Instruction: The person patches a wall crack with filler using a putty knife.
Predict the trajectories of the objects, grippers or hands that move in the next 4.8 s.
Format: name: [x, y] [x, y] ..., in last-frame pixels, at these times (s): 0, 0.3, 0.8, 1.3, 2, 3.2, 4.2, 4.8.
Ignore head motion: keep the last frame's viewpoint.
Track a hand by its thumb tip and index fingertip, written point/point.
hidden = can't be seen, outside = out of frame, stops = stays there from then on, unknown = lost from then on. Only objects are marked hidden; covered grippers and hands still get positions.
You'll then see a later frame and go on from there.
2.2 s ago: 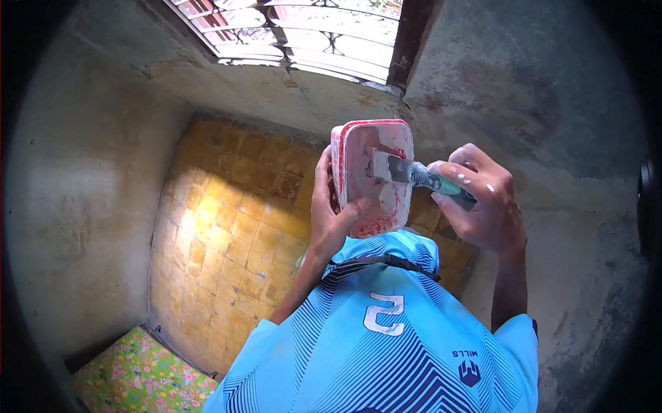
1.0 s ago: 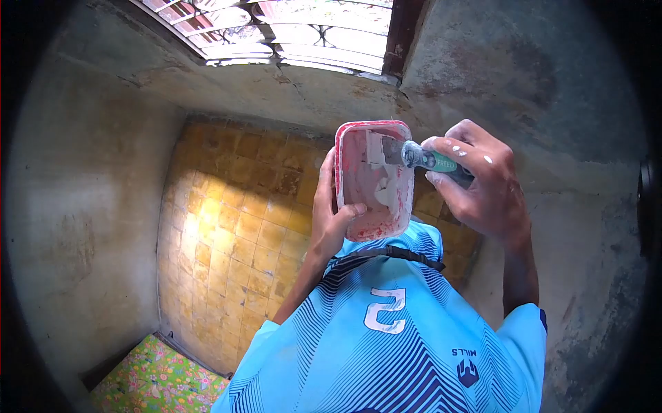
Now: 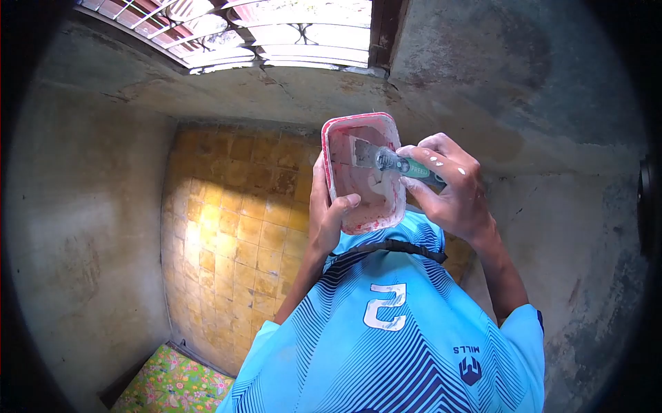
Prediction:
red plastic filler tub: [363, 172] [346, 177] [315, 203] [332, 223] stops
putty knife with green and black handle: [395, 163] [401, 164] [441, 129] [427, 109] [433, 98] [419, 114] [426, 95] [438, 104]
left hand: [354, 202]/[334, 150] [333, 191]/[326, 160] [306, 216]/[297, 203] [322, 231]/[316, 224] stops
right hand: [414, 181]/[407, 154] [432, 182]/[427, 155] [458, 143]/[452, 137] [432, 118]/[435, 110] [438, 108]/[444, 97] [422, 127]/[427, 117] [433, 105]/[435, 95] [443, 115]/[446, 106]

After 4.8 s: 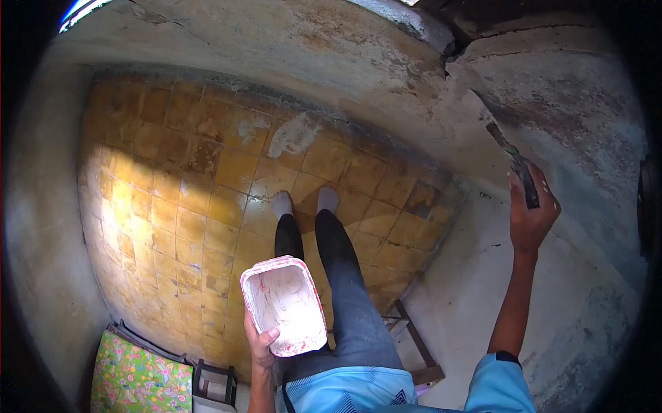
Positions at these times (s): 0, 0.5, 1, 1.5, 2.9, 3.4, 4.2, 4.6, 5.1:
red plastic filler tub: [283, 306] [285, 305] [287, 306] [295, 317] outside outside outside hidden hidden
putty knife with green and black handle: [510, 150] [487, 145] [488, 142] [492, 284] hidden hidden hidden hidden outside
left hand: [272, 333]/[257, 293] [275, 333]/[260, 292] [276, 335]/[260, 294] [280, 357]/[263, 293] unknown
right hand: [515, 177]/[523, 162] [491, 168]/[501, 155] [490, 169]/[501, 155] [509, 316]/[502, 288] unknown

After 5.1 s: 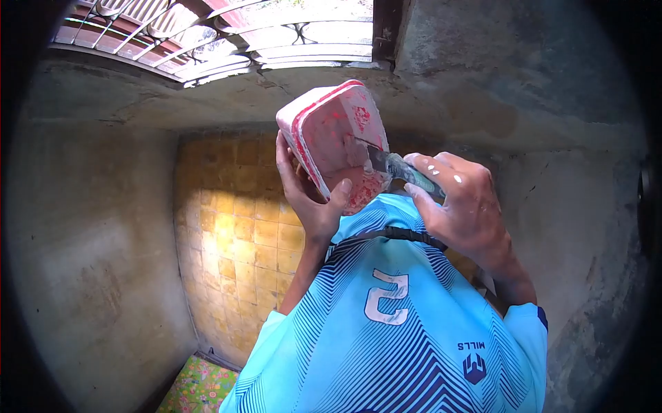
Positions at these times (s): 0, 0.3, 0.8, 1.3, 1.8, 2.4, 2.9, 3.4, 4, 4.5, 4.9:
red plastic filler tub: [335, 145] [342, 143] [344, 141] [319, 138] [315, 138] [327, 190] [336, 210] stops
putty knife with green and black handle: [398, 167] [403, 166] [398, 174] [404, 155] [446, 130] [428, 104] [429, 90] [427, 84] [434, 90] [421, 94] [429, 100]
left hand: [353, 180]/[282, 134] [351, 173]/[291, 123] [347, 164]/[304, 121] [313, 154]/[284, 127] [309, 150]/[287, 132] [322, 201]/[305, 195] [332, 216]/[315, 215] stops
right hand: [420, 188]/[415, 160] [420, 185]/[419, 158] [419, 192]/[416, 166] [435, 172]/[428, 154] [469, 158]/[457, 141] [439, 114]/[441, 107] [435, 99]/[436, 90] [434, 92]/[438, 81] [440, 98]/[443, 89] [427, 104]/[428, 93] [436, 112]/[436, 100]

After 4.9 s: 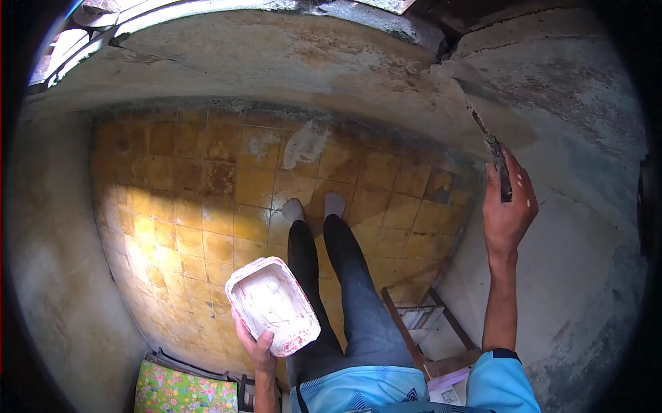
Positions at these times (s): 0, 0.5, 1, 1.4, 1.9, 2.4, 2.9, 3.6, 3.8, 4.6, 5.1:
putty knife with green and black handle: [489, 139] [482, 124] [500, 126] [469, 128] [465, 145] [482, 160] [474, 151] [480, 148] [481, 163] [455, 118] [483, 131]
right hand: [494, 169]/[505, 148] [489, 148]/[497, 131] [510, 150]/[519, 134] [474, 155]/[483, 134] [472, 172]/[482, 151] [483, 182]/[495, 167] [474, 172]/[485, 160] [482, 170]/[493, 157] [480, 183]/[492, 169] [470, 155]/[476, 125] [490, 167]/[502, 139]

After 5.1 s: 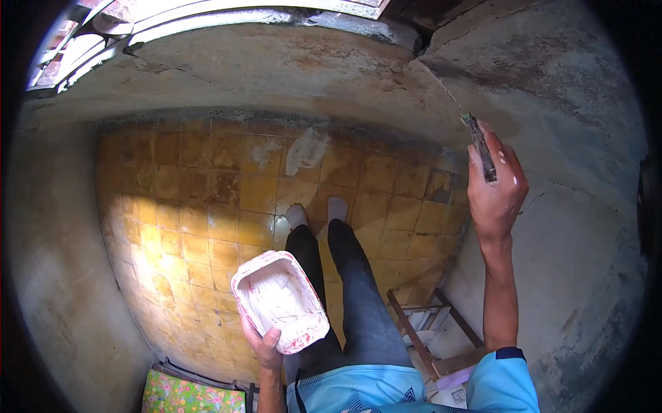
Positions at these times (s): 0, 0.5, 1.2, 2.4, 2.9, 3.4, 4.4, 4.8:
putty knife with green and black handle: [467, 118] [460, 123] [482, 131] [478, 128] [477, 127] [494, 112] [464, 99] [452, 122]
right hand: [478, 152]/[485, 123] [471, 148]/[476, 125] [498, 157]/[501, 131] [492, 153]/[498, 130] [490, 158]/[499, 132] [510, 144]/[518, 121] [481, 135]/[489, 111] [472, 152]/[484, 131]

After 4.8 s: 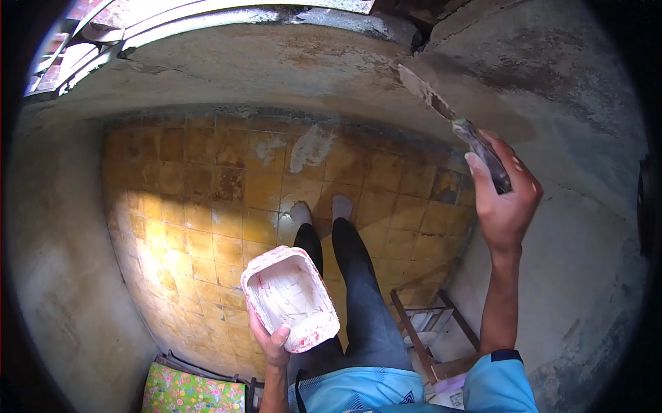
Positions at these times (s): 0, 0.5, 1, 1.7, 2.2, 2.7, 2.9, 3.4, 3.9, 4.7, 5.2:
red plastic filler tub: [290, 298] [290, 298] [291, 298] [291, 298] [292, 298] [293, 298] [296, 295] [307, 355] hidden hidden hidden
putty knife with green and black handle: [460, 126] [458, 133] [478, 151] [440, 146] [472, 150] [472, 156] [422, 207] [442, 337] hidden hidden hidden
right hand: [479, 156]/[491, 136] [475, 158]/[482, 136] [474, 183]/[490, 158] [451, 170]/[458, 152] [476, 172]/[484, 155] [468, 178]/[479, 168] [430, 229]/[428, 218] [451, 353]/[440, 344] unknown

